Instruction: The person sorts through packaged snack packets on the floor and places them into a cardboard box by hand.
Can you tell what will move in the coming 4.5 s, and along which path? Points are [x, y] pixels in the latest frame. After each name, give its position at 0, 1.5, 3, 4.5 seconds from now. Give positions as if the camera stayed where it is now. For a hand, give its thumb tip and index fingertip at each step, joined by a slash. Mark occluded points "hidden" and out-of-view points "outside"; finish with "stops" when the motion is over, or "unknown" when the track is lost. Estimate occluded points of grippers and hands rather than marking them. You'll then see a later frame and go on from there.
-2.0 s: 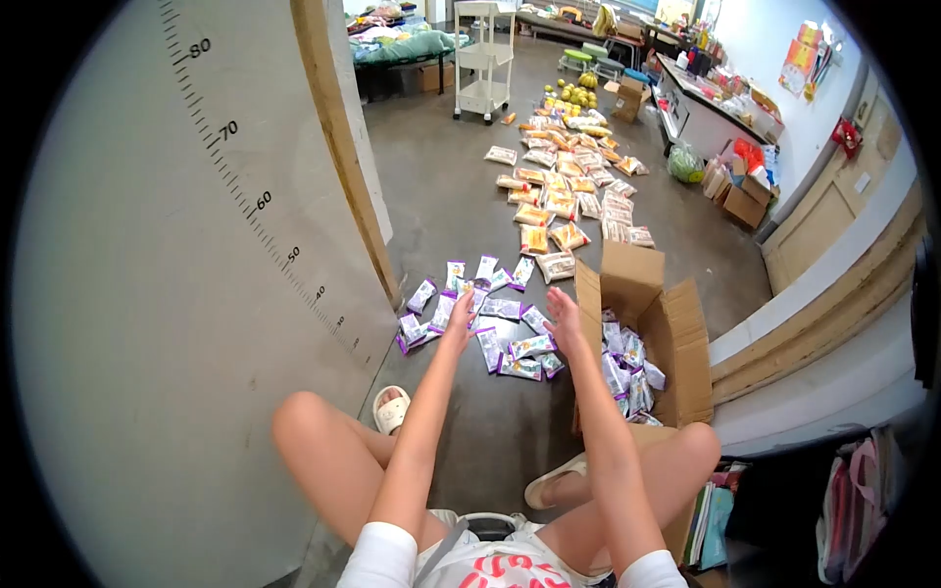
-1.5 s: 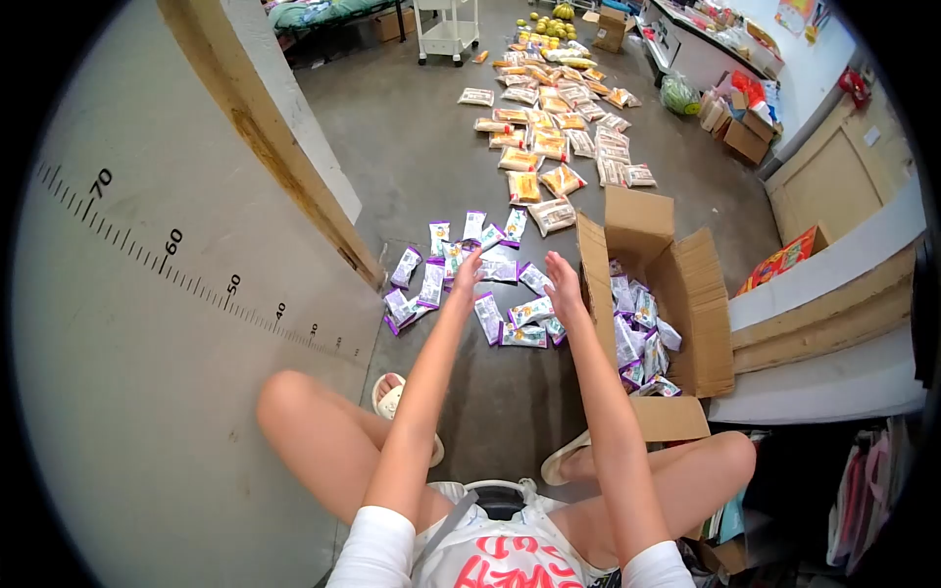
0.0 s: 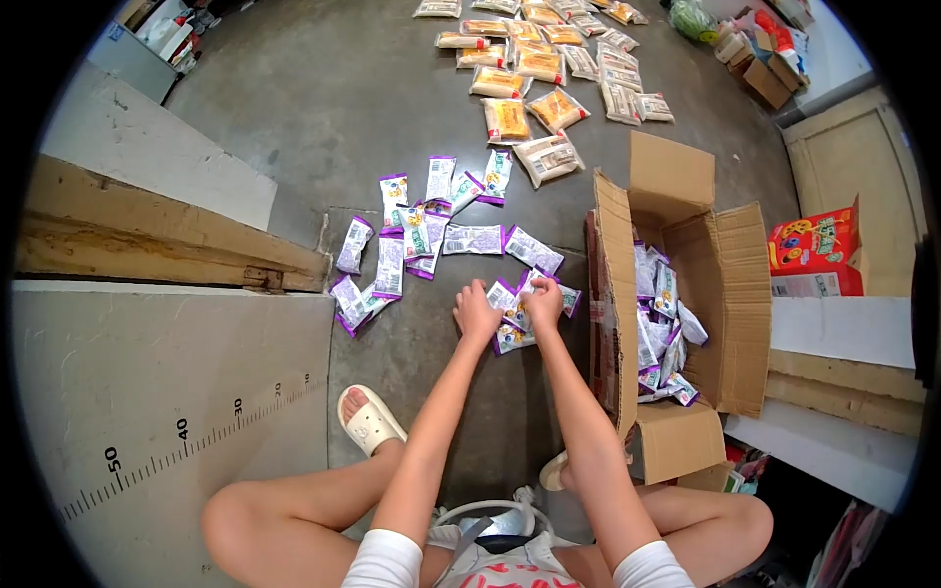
purple and white snack packet: [476, 303] [425, 368] [683, 429] [693, 387]
purple and white snack packet: [525, 295] [484, 369] [718, 421] [726, 394]
left hand: [497, 308]/[481, 290] [409, 306]/[448, 303] [677, 353]/[693, 353] [695, 349]/[674, 337]
right hand: [523, 294]/[535, 285] [486, 332]/[473, 327] [726, 380]/[706, 367] [742, 390]/[719, 375]

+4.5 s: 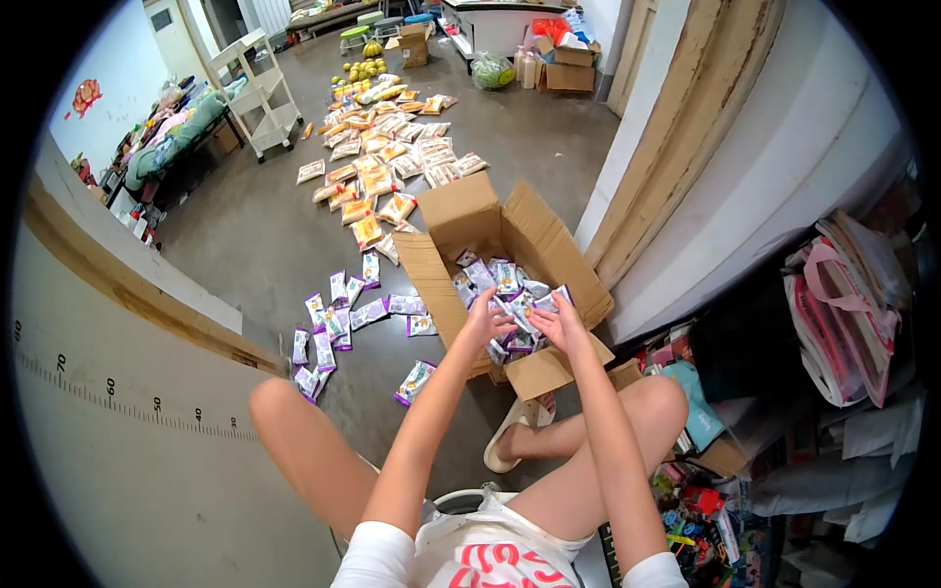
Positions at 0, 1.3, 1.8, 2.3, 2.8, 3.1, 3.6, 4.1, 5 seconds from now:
purple and white snack packet: [415, 382] [415, 382] [415, 382] [415, 382] [411, 376] [412, 377] [412, 389] [404, 404] [323, 334]
purple and white snack packet: [422, 325] [422, 325] [422, 325] [422, 325] [416, 323] [416, 324] [419, 357] [422, 397] [346, 324]
left hand: [491, 288]/[491, 295] [312, 320]/[318, 310] [308, 349]/[313, 343] [370, 359]/[372, 358] [404, 380]/[391, 362] [409, 382]/[399, 359] [406, 394]/[400, 388] [399, 399]/[395, 394] [287, 323]/[316, 317]
right hand: [554, 291]/[553, 300] [394, 286]/[390, 281] [368, 310]/[368, 309] [401, 309]/[409, 311] [411, 323]/[417, 308] [415, 324]/[413, 310] [414, 363]/[420, 348] [406, 395]/[407, 386] [340, 294]/[332, 314]

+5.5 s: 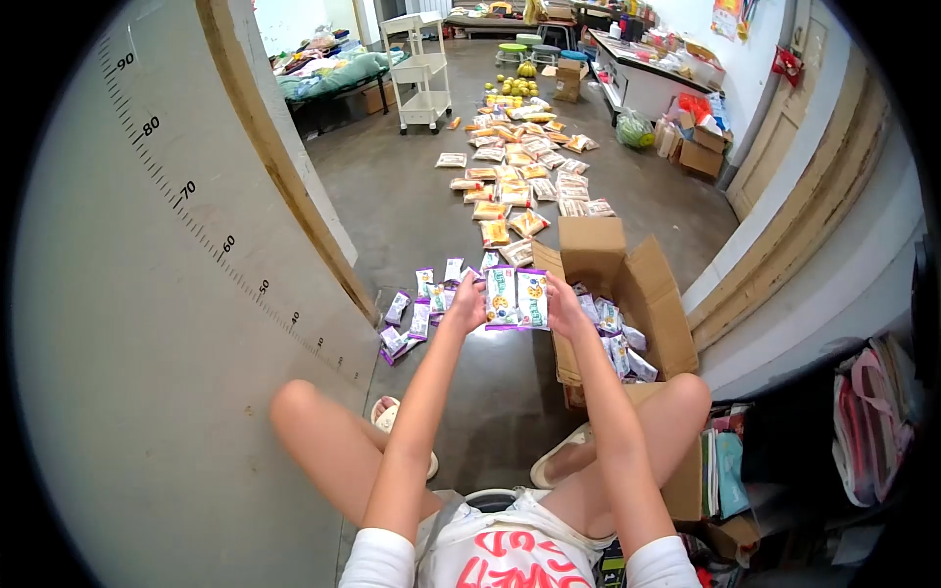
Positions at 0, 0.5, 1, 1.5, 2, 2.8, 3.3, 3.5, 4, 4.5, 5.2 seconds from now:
purple and white snack packet: [501, 297] [557, 299] [580, 306] [621, 329] [617, 337] [613, 315] hidden hidden hidden hidden hidden
purple and white snack packet: [532, 298] [587, 304] [608, 314] [648, 343] [640, 349] hidden hidden hidden hidden hidden hidden
left hand: [472, 270]/[499, 280] [536, 269]/[559, 283] [561, 274]/[584, 290] [609, 297]/[628, 315] [604, 308]/[620, 332] [591, 305]/[602, 329] [517, 262]/[535, 266] [453, 259]/[470, 258] [355, 291]/[368, 286] [380, 275]/[391, 269] [389, 294]/[387, 297]
right hand: [548, 273]/[527, 283] [607, 282]/[587, 288] [629, 294]/[607, 299] [671, 324]/[652, 327] [670, 339]/[642, 340] [662, 335]/[635, 341] [622, 290]/[602, 288] [590, 272]/[572, 265] [514, 270]/[501, 267] [501, 266]/[492, 262] [440, 265]/[434, 270]

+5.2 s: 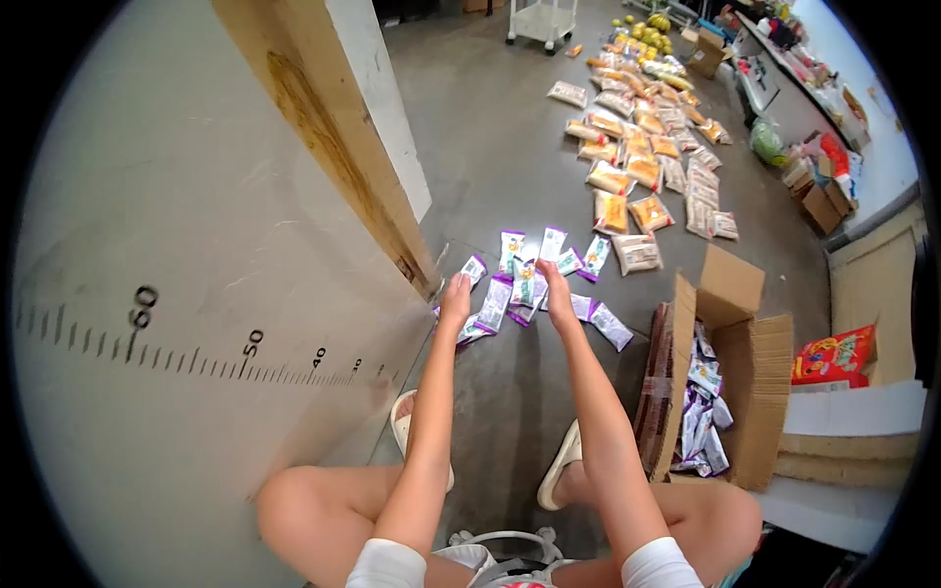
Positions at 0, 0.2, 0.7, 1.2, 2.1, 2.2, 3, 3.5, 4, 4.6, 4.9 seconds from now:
purple and white snack packet: [447, 315] [447, 315] [452, 335] [496, 385] [540, 348] [564, 355] [722, 417] [752, 458] [752, 467] hidden hidden
purple and white snack packet: [472, 331] [472, 331] [479, 343] [513, 386] [572, 361] [587, 364] [721, 424] [732, 455] [728, 468] [728, 462] hidden
left hand: [466, 276]/[461, 272] [477, 309]/[463, 297] [472, 353]/[469, 336] [503, 400]/[499, 384] [519, 355]/[533, 333] [537, 359]/[556, 339] [714, 399]/[727, 394] [756, 437]/[760, 442] [759, 440]/[753, 440] [749, 429]/[741, 430] [719, 402]/[712, 401]
right hand: [554, 262]/[538, 260] [506, 287]/[497, 285] [493, 335]/[492, 321] [502, 391]/[499, 388] [607, 358]/[599, 337] [625, 360]/[618, 337] [758, 430]/[755, 414] [758, 464]/[755, 456] [748, 483]/[740, 473] [753, 478]/[736, 467] [743, 462]/[734, 449]

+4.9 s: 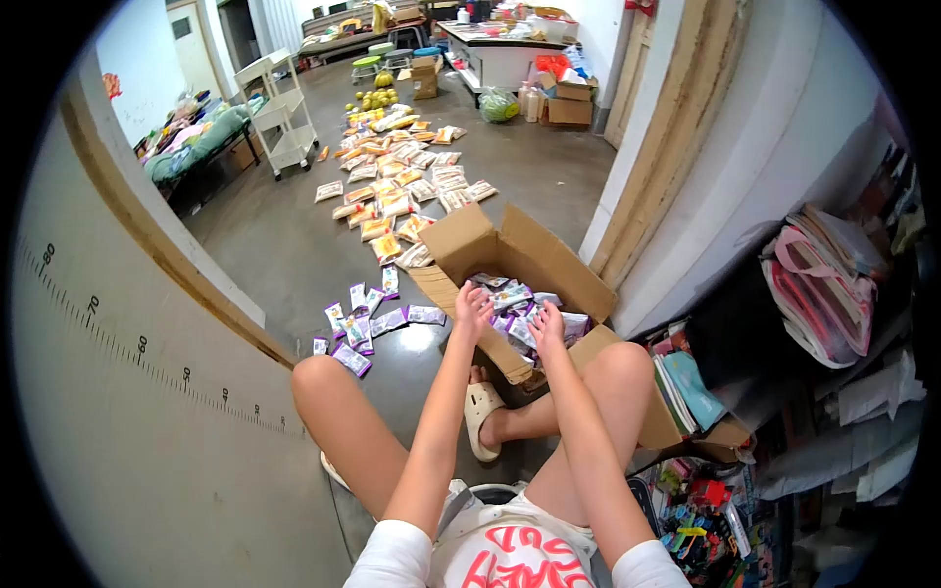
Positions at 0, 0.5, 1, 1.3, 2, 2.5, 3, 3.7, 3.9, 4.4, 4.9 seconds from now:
purple and white snack packet: [319, 347] [319, 347] [319, 347] [319, 347] [319, 342] [335, 374] [325, 372] [344, 323] [366, 324] [395, 338] [423, 319]
purple and white snack packet: [351, 359] [351, 359] [351, 359] [351, 359] [340, 351] [355, 379] [355, 352] [367, 306] [387, 301] [442, 325] [459, 319]
left hand: [468, 281]/[482, 288] [379, 296]/[395, 297] [294, 325]/[310, 324] [286, 334]/[298, 338] [323, 346]/[312, 339] [336, 370]/[333, 366] [322, 359]/[327, 362] [335, 311]/[348, 308] [356, 312]/[371, 305] [379, 326]/[395, 325] [410, 314]/[428, 309]
right hand: [547, 300]/[546, 302] [463, 274]/[458, 276] unknown

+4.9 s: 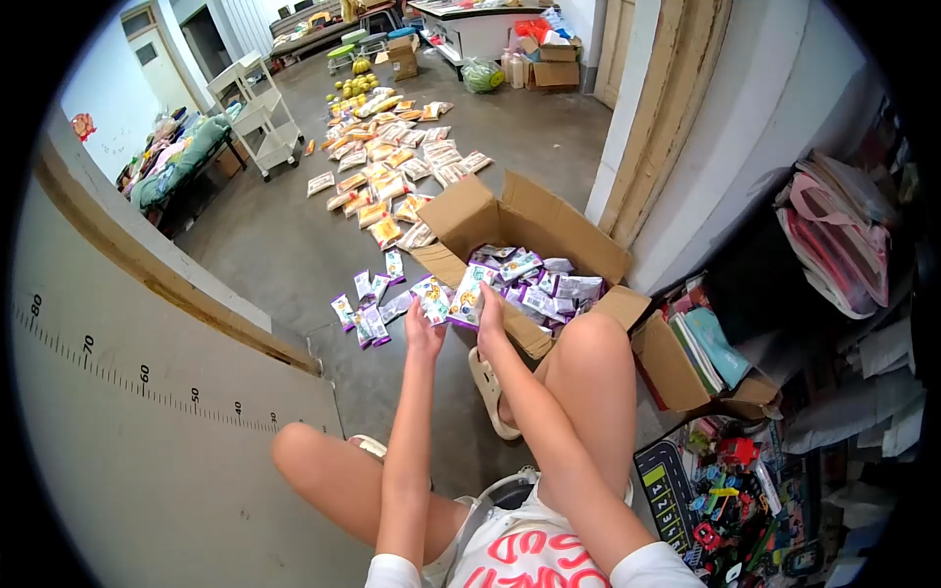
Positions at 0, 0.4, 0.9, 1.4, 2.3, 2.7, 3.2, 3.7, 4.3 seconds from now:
purple and white snack packet: [432, 300] [479, 288] [526, 276] hidden hidden hidden hidden hidden hidden
purple and white snack packet: [470, 295] [521, 278] [563, 284] hidden hidden hidden hidden hidden hidden
left hand: [418, 297]/[437, 290] [462, 281]/[482, 277] [509, 262]/[529, 263] [507, 267]/[530, 275] [488, 294]/[471, 277] [511, 302]/[471, 282] [515, 315]/[516, 297] [510, 302]/[508, 287] [496, 271]/[492, 256]
right hand: [484, 282]/[474, 282] [539, 267]/[525, 263] [585, 274]/[568, 267] [589, 283]/[564, 281] [536, 244]/[536, 236] [579, 240]/[570, 220] [519, 326]/[526, 314] [513, 312]/[519, 298] [500, 285]/[501, 273]

